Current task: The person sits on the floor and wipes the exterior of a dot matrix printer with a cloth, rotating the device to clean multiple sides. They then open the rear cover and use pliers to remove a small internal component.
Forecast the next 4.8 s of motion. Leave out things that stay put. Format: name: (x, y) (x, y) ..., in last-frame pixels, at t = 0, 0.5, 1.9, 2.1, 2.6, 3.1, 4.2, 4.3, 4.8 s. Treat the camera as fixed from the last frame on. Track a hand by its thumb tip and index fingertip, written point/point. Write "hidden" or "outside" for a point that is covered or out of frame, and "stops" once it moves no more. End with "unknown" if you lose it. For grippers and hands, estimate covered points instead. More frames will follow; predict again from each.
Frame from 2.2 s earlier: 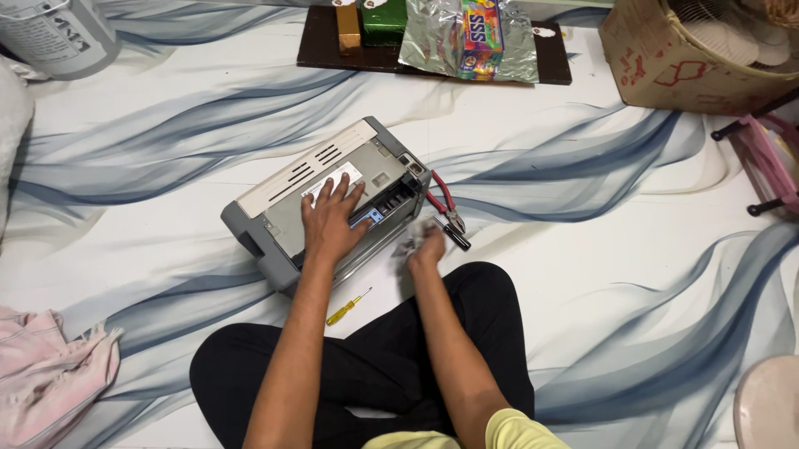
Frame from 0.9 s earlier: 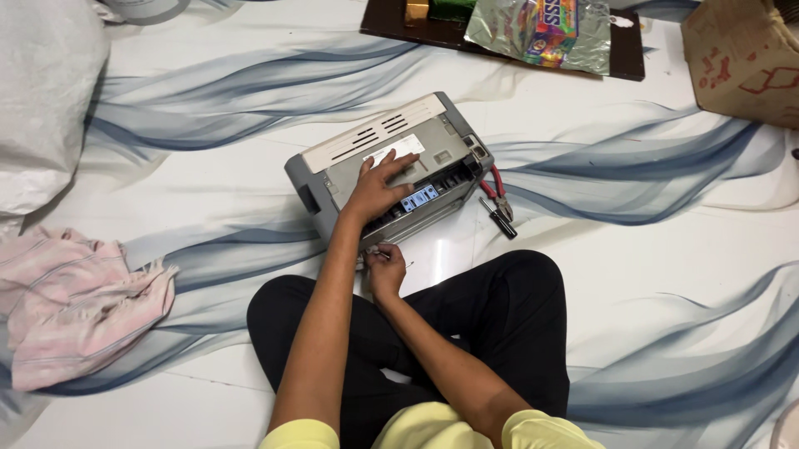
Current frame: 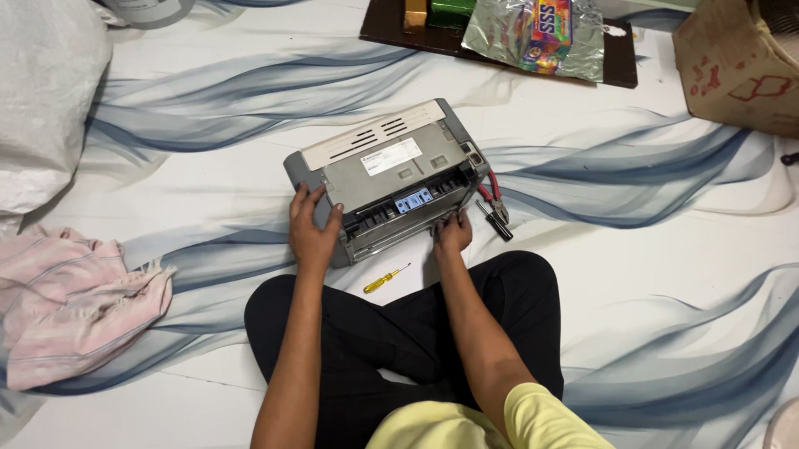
grey and beige printer: (387, 178) (385, 178) (383, 183) (383, 184) (382, 178) (383, 174) (376, 158) (378, 158) (383, 158)
small grey cloth: (442, 224) (364, 257) (396, 239) (438, 199) (417, 207) (383, 215) (447, 190) (448, 192) (457, 228)
left hand: (340, 207)/(323, 188) (339, 208)/(323, 189) (335, 215)/(315, 193) (336, 214)/(316, 192) (337, 212)/(317, 191) (339, 210)/(318, 188) (361, 214)/(334, 176) (357, 214)/(331, 175) (346, 204)/(314, 167)
right hand: (455, 210)/(461, 203) (369, 249)/(368, 248) (392, 252)/(396, 236) (440, 209)/(438, 189) (410, 218)/(406, 204) (387, 228)/(377, 214) (450, 191)/(442, 170) (450, 191)/(443, 171) (460, 206)/(449, 187)

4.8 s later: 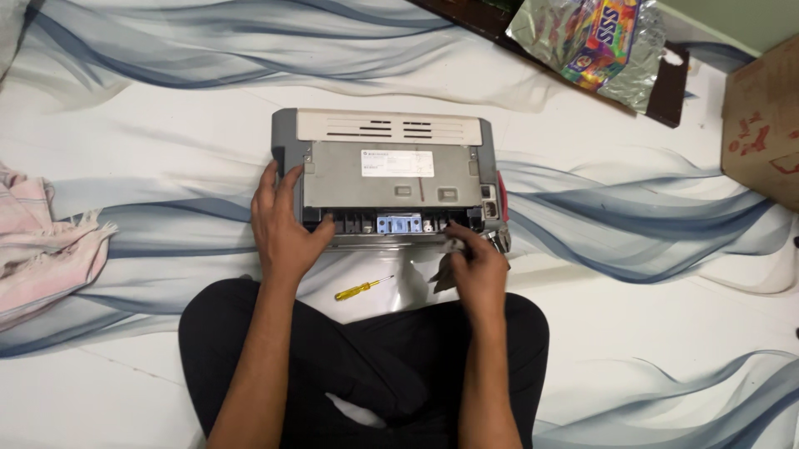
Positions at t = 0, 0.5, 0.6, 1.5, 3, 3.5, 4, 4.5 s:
grey and beige printer: (385, 176) (386, 182) (386, 183) (372, 185) (385, 193) (384, 178) (394, 173) (383, 170)
small grey cloth: (447, 269) (390, 285) (422, 280) (413, 286) stops
black-handled screwdriver: (499, 246) (499, 246) (499, 246) (493, 252) (570, 196) (494, 210) (523, 210) (475, 212)
left hand: (328, 218)/(299, 167) (315, 201)/(293, 177) (318, 204)/(299, 181) (347, 223)/(347, 217) (397, 266)/(403, 181) (398, 240)/(407, 175) (302, 160)/(295, 125) (346, 173)/(345, 144)
right hand: (458, 254)/(452, 228) (393, 287)/(392, 273) (376, 293)/(373, 279) (492, 259)/(499, 256) (601, 198)/(616, 179) (510, 202)/(521, 184) (542, 194)/(553, 177) (479, 208)/(491, 187)

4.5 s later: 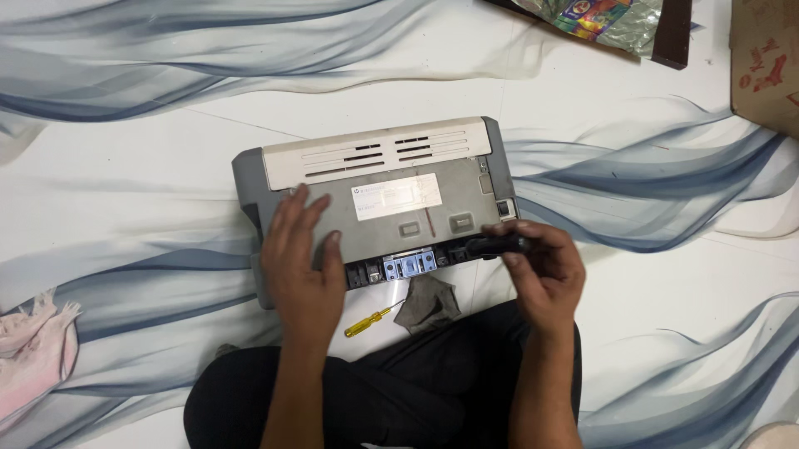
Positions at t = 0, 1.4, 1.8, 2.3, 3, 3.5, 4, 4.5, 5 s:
grey and beige printer: (377, 207) (381, 220) (373, 240) stops
black-handled screwdriver: (497, 246) (450, 304) (442, 348) (425, 344) (445, 310) (438, 302) (443, 312) (484, 318) (487, 315)
left hand: (334, 233)/(328, 198) (391, 253)/(389, 213) (388, 268)/(407, 234) (427, 271)/(444, 240) (428, 260)/(433, 234) (427, 253)/(421, 229) (421, 253)/(436, 234) (376, 305)/(367, 276) (367, 306)/(358, 281)
right hand: (507, 253)/(522, 228) (449, 256)/(466, 253) (437, 281)/(449, 268) (434, 299)/(438, 277) (439, 284)/(440, 249) (434, 266)/(433, 238) (433, 278)/(429, 244) (468, 244)/(468, 218) (489, 269)/(498, 247)

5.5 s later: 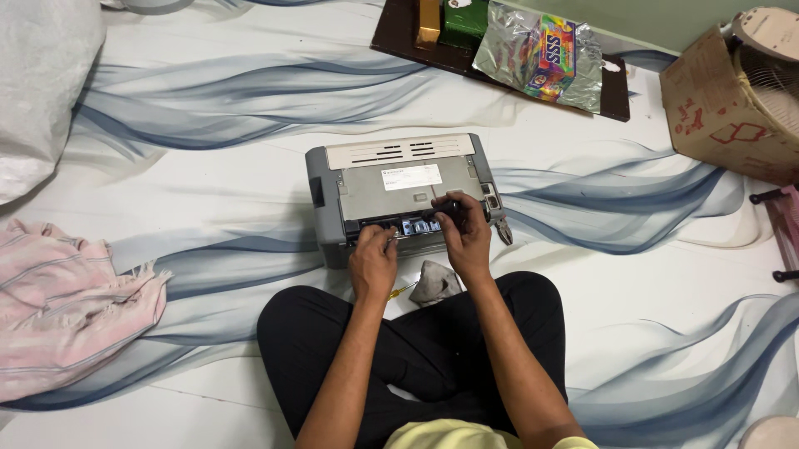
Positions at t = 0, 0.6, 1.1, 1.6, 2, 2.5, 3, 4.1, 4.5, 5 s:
black-handled screwdriver: (437, 211) (429, 211) (409, 208) (407, 207) (402, 206) (403, 207) (400, 206) (485, 196) (456, 266) (452, 259)
left hand: (395, 240)/(393, 229) (395, 240)/(394, 228) (388, 226)/(387, 199) (404, 219)/(410, 210) (409, 221)/(407, 205) (406, 223)/(412, 210) (399, 220)/(395, 205) (386, 251)/(382, 241) (411, 256)/(397, 233) (418, 254)/(402, 228)
right hand: (439, 216)/(449, 196) (429, 214)/(432, 193) (404, 200)/(417, 197) (410, 213)/(416, 196) (404, 208)/(415, 197) (403, 211)/(413, 198) (400, 207)/(415, 194) (517, 188)/(507, 189) (444, 240)/(446, 228) (440, 232)/(442, 226)

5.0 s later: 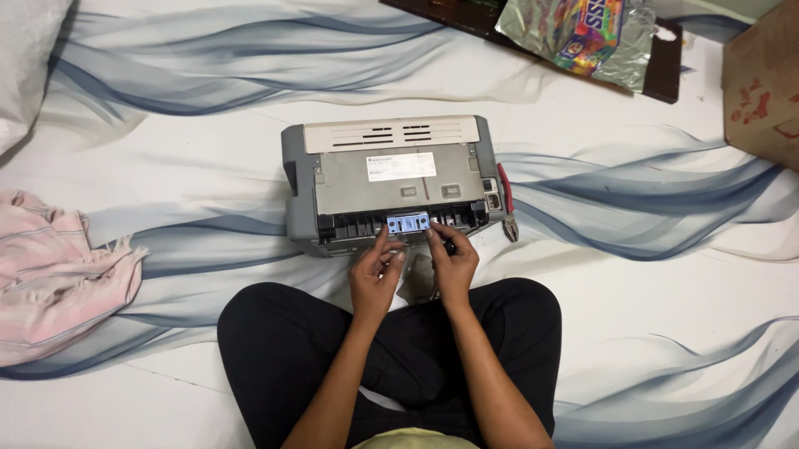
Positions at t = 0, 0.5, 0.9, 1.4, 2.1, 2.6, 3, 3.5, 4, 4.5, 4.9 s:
black-handled screwdriver: (439, 264) (435, 266) (432, 272) (433, 278) (431, 275) (428, 277) (432, 280) (434, 277) (436, 277) hidden hidden
left hand: (401, 256)/(386, 225) (399, 250)/(389, 225) (397, 247)/(392, 227) (393, 237)/(394, 231) (391, 235)/(393, 232) (396, 239)/(381, 220) (403, 242)/(388, 218) (402, 237)/(390, 217) stops

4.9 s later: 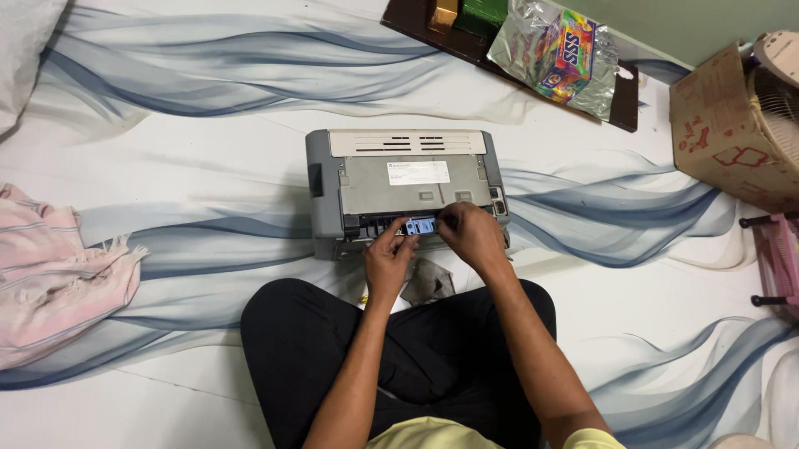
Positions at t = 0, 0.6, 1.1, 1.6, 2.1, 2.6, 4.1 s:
right hand: (438, 223)/(442, 217) (424, 232)/(424, 222) (412, 232)/(417, 227) (436, 208)/(437, 202) (456, 172)/(460, 160) (478, 224)/(475, 223) (443, 227)/(443, 231)

